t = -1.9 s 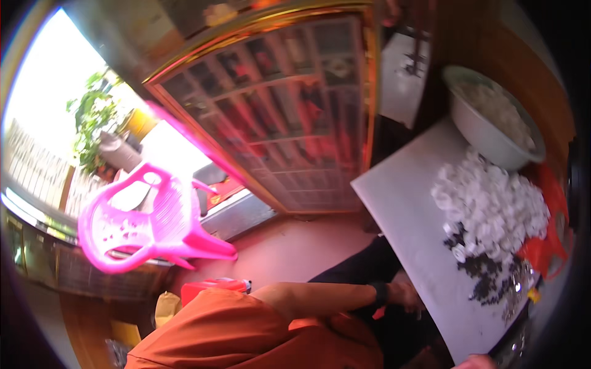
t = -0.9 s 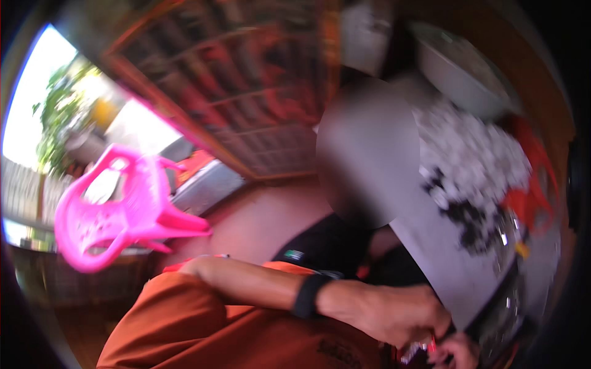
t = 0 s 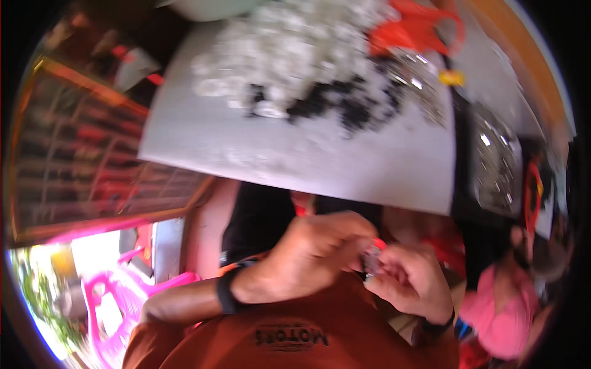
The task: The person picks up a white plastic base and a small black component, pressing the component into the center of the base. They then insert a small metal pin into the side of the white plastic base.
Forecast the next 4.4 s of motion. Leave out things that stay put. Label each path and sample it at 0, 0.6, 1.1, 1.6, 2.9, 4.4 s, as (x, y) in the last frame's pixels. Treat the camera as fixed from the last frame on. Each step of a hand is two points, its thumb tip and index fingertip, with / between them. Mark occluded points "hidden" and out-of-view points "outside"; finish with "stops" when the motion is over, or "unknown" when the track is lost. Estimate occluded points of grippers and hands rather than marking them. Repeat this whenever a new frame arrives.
left hand: (364, 243)/(373, 240) (408, 298)/(399, 285) outside outside outside (311, 212)/(319, 211)
right hand: (374, 269)/(382, 274) (428, 292)/(426, 297) outside outside outside (326, 205)/(327, 207)

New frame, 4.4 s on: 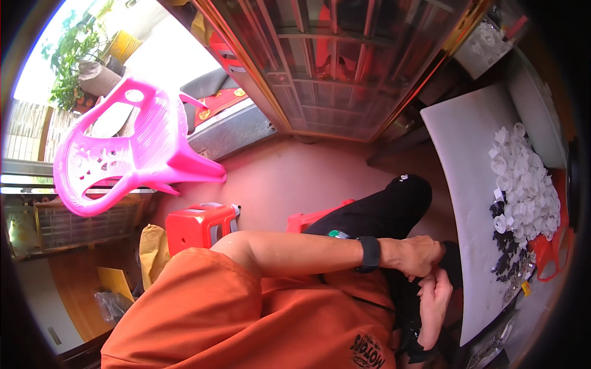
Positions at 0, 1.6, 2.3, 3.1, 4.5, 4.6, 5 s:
left hand: (423, 269)/(423, 273) (375, 144)/(379, 142) (227, 134)/(226, 133) (270, 164)/(268, 170) (374, 316)/(382, 289) (381, 366)/(403, 343) unknown
right hand: (429, 273)/(425, 273) (402, 322)/(405, 320) (377, 342)/(393, 348) (359, 332)/(372, 339) unknown

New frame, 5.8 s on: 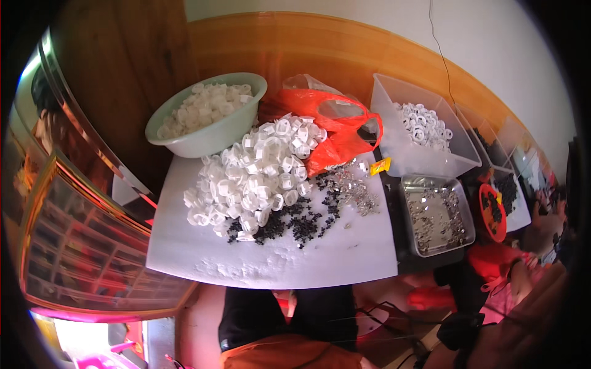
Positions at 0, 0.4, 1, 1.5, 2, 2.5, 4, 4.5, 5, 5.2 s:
yellow wrapped candy: (380, 166) (380, 166) (380, 166) (380, 166) (380, 166) (380, 166) (382, 168) (373, 153) (367, 156) (367, 156)
left hand: outside outside outside outside/(140, 360) (125, 339)/(138, 327) (100, 342)/(111, 328) (284, 286)/(282, 295) (293, 283)/(291, 285) stops

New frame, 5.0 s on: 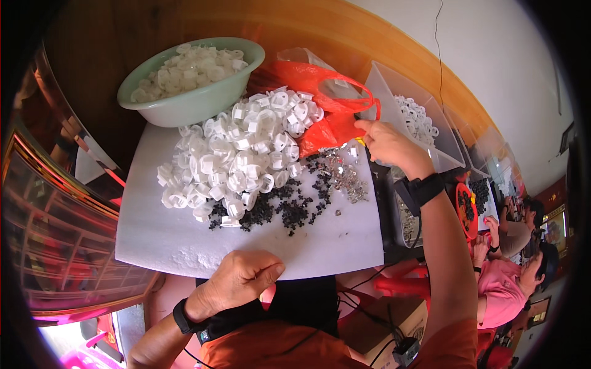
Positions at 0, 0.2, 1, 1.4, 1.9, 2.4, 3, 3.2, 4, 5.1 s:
small metal pin: (338, 212) (338, 212) (338, 212) (338, 212) (338, 212) (338, 212) (338, 212) (338, 212) (338, 212) (319, 235)
left hand: (280, 268)/(276, 274) (281, 269)/(277, 271) (283, 268)/(278, 272) (284, 270)/(280, 273) (286, 278)/(286, 272) (299, 262)/(300, 255) (293, 235)/(292, 205) (292, 241)/(295, 220) (280, 241)/(288, 231) (281, 243)/(292, 229)
right hand: (375, 146)/(365, 139) (376, 132)/(366, 114) (312, 157)/(299, 141) (306, 162)/(298, 149) (300, 153)/(294, 147) (296, 149)/(297, 145) (306, 224)/(305, 228) (311, 230)/(313, 233) (353, 221)/(347, 208) (326, 237)/(329, 232)

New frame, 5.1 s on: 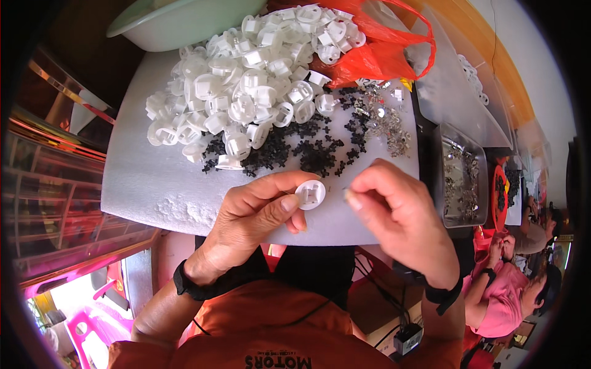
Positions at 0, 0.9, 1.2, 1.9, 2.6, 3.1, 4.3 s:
white round plastic base: (310, 195) (311, 200) (315, 203) (314, 205) (310, 207) (303, 201) (155, 181)
small metal pin: (347, 194) (312, 207) (314, 209) (322, 208) hidden hidden (165, 174)
left hand: (294, 198)/(313, 180) (294, 202)/(313, 188) (299, 206)/(316, 190) (297, 214)/(314, 192) (305, 223)/(309, 195) (300, 214)/(308, 193) (119, 179)/(154, 161)
right hand: (356, 198)/(361, 192) (331, 222)/(322, 198) (333, 223)/(323, 199) (333, 221)/(332, 207) (321, 216)/(324, 209) (312, 210)/(311, 205) (348, 197)/(346, 193)

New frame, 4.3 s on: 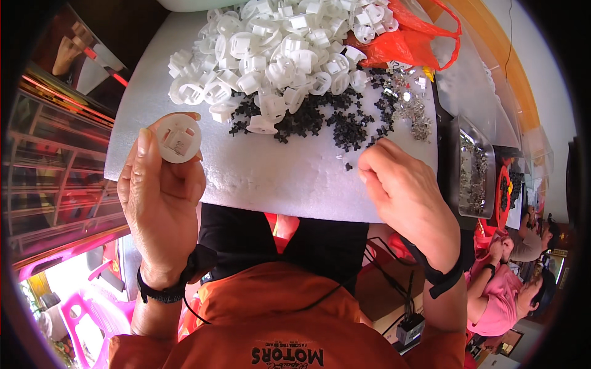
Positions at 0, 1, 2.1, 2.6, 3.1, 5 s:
white round plastic base: (177, 138) (345, 161) (340, 169) (339, 168) (337, 178) (343, 190)
small black component: (348, 166) hidden hidden hidden (341, 168) (342, 183)
left hand: (135, 132)/(178, 117) (330, 148)/(343, 158) (332, 139)/(329, 185) (332, 137)/(334, 182) (332, 149)/(334, 190) (330, 188)/(348, 182)
right hand: (374, 173)/(373, 169) (371, 173)/(373, 171) (359, 166)/(364, 165) (353, 165)/(357, 167) (346, 164)/(348, 163) (358, 189)/(366, 192)

